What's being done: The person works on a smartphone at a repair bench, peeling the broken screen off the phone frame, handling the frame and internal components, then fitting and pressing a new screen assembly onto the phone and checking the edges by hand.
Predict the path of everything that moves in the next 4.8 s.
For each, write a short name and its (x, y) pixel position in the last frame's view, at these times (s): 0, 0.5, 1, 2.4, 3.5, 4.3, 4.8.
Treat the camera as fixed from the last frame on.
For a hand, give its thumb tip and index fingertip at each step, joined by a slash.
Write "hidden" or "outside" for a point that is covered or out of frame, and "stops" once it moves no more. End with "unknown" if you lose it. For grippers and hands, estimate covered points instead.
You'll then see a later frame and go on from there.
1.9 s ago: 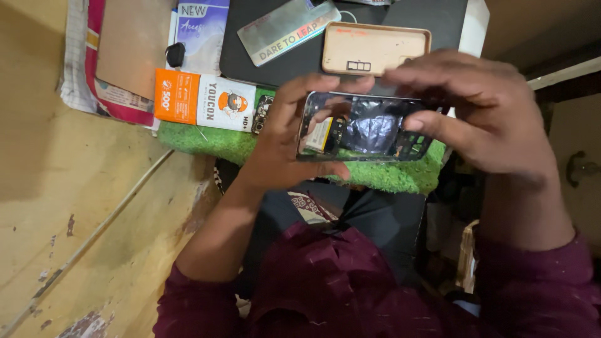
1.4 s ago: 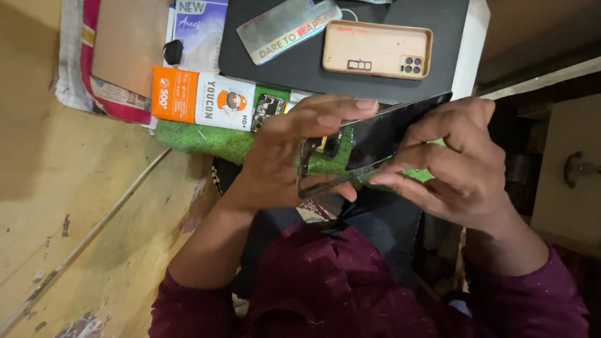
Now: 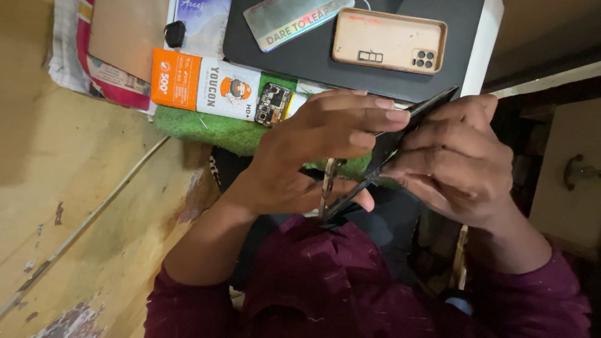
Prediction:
black phone housing frame: (383, 150) (378, 154) (375, 145) (357, 120) (356, 115) (364, 118) (367, 126)
left hand: (371, 209)/(379, 139) (365, 214)/(376, 138) (375, 205)/(360, 95) (377, 150)/(335, 62) (375, 142)/(333, 62) (377, 168)/(330, 61) (379, 184)/(334, 77)
right hand: (379, 175)/(394, 162) (377, 190)/(389, 175) (377, 188)/(387, 176) (386, 184)/(389, 166) (383, 179)/(382, 162) (384, 164)/(392, 152) (381, 162)/(393, 152)

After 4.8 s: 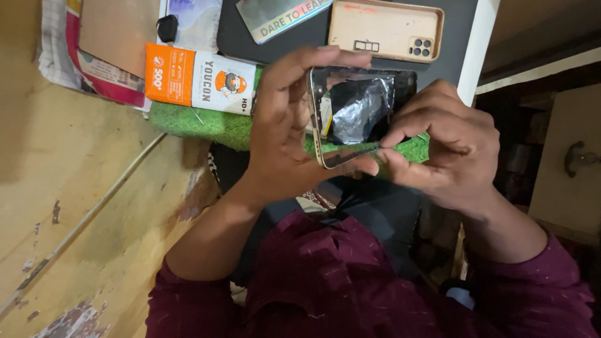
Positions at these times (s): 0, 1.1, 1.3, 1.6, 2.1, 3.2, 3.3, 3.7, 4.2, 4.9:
black phone housing frame: (362, 113) (404, 128) (407, 125) (405, 122) (308, 74) (336, 128) (337, 129) (343, 132) (344, 135) (349, 138)
left hand: (374, 171)/(326, 61) (372, 211)/(379, 198) (377, 195)/(388, 204) (372, 188)/(388, 202) (337, 128)/(241, 85) (315, 109)/(331, 48) (313, 113)/(335, 47) (327, 136)/(347, 65) (337, 155)/(343, 78) (352, 159)/(338, 77)
right hand: (377, 150)/(389, 139) (384, 160)/(414, 160) (385, 160)/(415, 158) (384, 157)/(414, 153) (361, 140)/(370, 74) (358, 138)/(374, 69) (360, 139)/(378, 69) (357, 144)/(381, 71) (362, 122)/(387, 92) (358, 134)/(383, 91)

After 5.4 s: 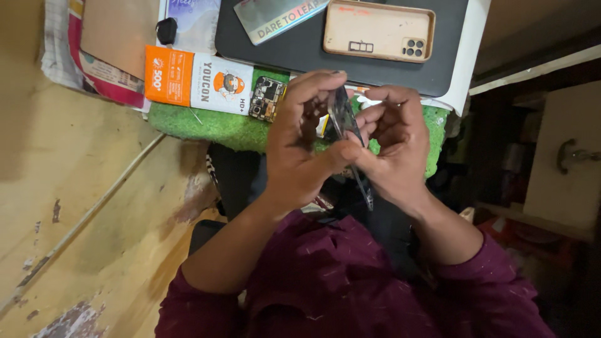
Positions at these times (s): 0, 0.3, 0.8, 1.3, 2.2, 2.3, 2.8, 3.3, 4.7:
black phone housing frame: (349, 138) (344, 137) (350, 138) (312, 131) (223, 110) (227, 110) (223, 111) (233, 111) (247, 115)
phone screen assembly with battery: (269, 100) (269, 100) (269, 100) (269, 100) (295, 107) (297, 106) (301, 110) stops
left hand: (351, 154)/(330, 89) (352, 142)/(329, 85) (358, 150)/(335, 93) (310, 122)/(288, 72) (176, 84)/(181, 44) (179, 81)/(184, 43) (177, 81)/(183, 45) (196, 78)/(197, 43) (215, 79)/(216, 47)
right hand: (343, 139)/(371, 97) (361, 133)/(358, 117) (347, 139)/(356, 128) (354, 116)/(354, 101) (308, 137)/(312, 96) (309, 138)/(310, 99) (310, 144)/(317, 105) (331, 87)/(332, 83) (304, 140)/(319, 112)

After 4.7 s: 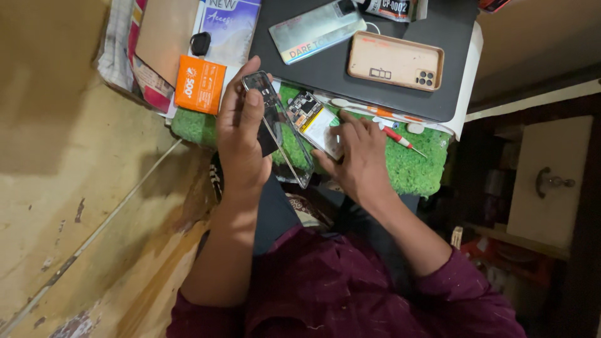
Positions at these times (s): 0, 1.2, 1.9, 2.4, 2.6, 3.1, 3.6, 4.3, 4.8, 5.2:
black phone housing frame: (277, 129) (284, 131) (301, 141) (306, 142) (310, 143) (312, 146) (317, 136) (313, 130) (316, 133) (346, 136)
phone screen assembly with battery: (321, 130) (326, 137) (367, 113) (336, 127) (324, 130) (320, 129) (320, 127) (315, 128) (318, 131) (345, 136)
left hand: (254, 93)/(254, 65) (266, 97)/(263, 67) (287, 107)/(282, 79) (295, 112)/(289, 83) (299, 114)/(290, 81) (299, 114)/(291, 79) (312, 121)/(294, 81) (303, 111)/(295, 87) (304, 115)/(300, 100) (307, 118)/(314, 103)
right hand: (319, 156)/(335, 131) (345, 130)/(358, 130) (378, 123)/(385, 118) (347, 141)/(364, 138) (341, 141)/(353, 138) (334, 140)/(346, 137) (326, 148)/(339, 138) (320, 164)/(322, 117) (353, 160)/(337, 125) (373, 149)/(353, 127)

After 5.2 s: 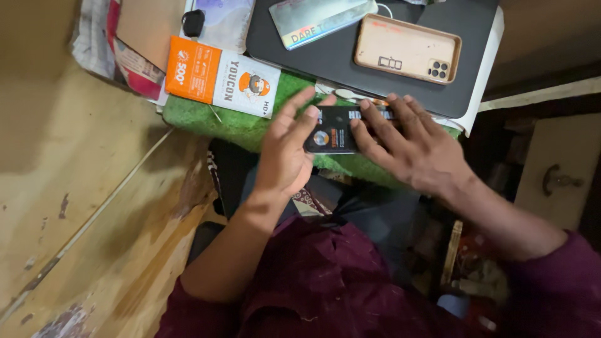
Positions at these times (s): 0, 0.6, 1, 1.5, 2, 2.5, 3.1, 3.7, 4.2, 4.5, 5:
black phone housing frame: (349, 130) (388, 134) (391, 138) (380, 147) (392, 151) (397, 166) (395, 172) (397, 166) (396, 168) (399, 166) (400, 173)
phone screen assembly with battery: (349, 130) (388, 138) (392, 144) (380, 148) (392, 156) (397, 169) (395, 177) (397, 182) (396, 182) (398, 177) (399, 178)
left hand: (309, 109)/(318, 92) (348, 134)/(356, 123) (357, 149)/(363, 134) (364, 154)/(368, 133) (370, 153)/(377, 141) (384, 170)/(388, 156) (386, 178)/(390, 155) (383, 167)/(386, 154) (378, 170)/(383, 157) (373, 166)/(379, 153) (379, 176)/(386, 161)
right hand: (377, 143)/(358, 120) (419, 158)/(426, 84) (411, 146)/(405, 123) (412, 146)/(413, 133) (396, 164)/(395, 142) (404, 175)/(410, 156) (411, 182)/(416, 168) (413, 165)/(409, 160) (411, 174)/(410, 164) (422, 171)/(423, 159) (413, 180)/(414, 165)

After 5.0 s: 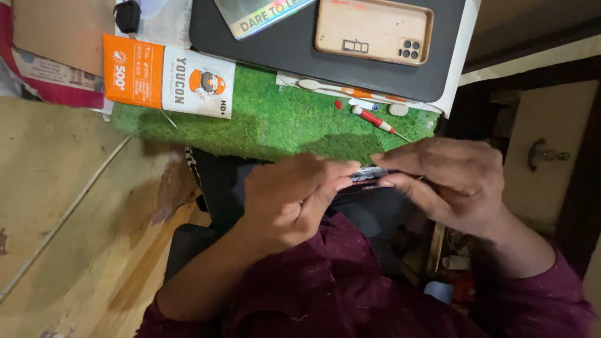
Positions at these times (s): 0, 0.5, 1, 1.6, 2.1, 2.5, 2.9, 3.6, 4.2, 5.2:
black phone housing frame: (369, 172) (370, 173) (374, 165) (373, 167) (368, 140) (369, 138) (365, 133) (360, 139) (349, 147) (354, 158)
phone screen assembly with battery: (369, 177) (370, 178) (373, 171) (370, 178) (368, 142) (369, 140) (365, 135) (359, 140) (349, 148) (353, 170)
left hand: (346, 177)/(351, 162) (360, 184)/(364, 163) (339, 173)/(347, 161) (354, 174)/(357, 158) (342, 145)/(350, 129) (338, 142)/(341, 131) (339, 143)/(336, 120) (356, 155)/(363, 128) (348, 157)/(357, 133) (340, 168)/(340, 158)
right hand: (386, 177)/(386, 160) (389, 172)/(382, 157) (405, 161)/(406, 146) (387, 169)/(389, 158) (392, 141)/(396, 124) (400, 137)/(405, 120) (394, 139)/(399, 123) (374, 139)/(381, 128) (349, 143)/(354, 135) (365, 169)/(378, 141)

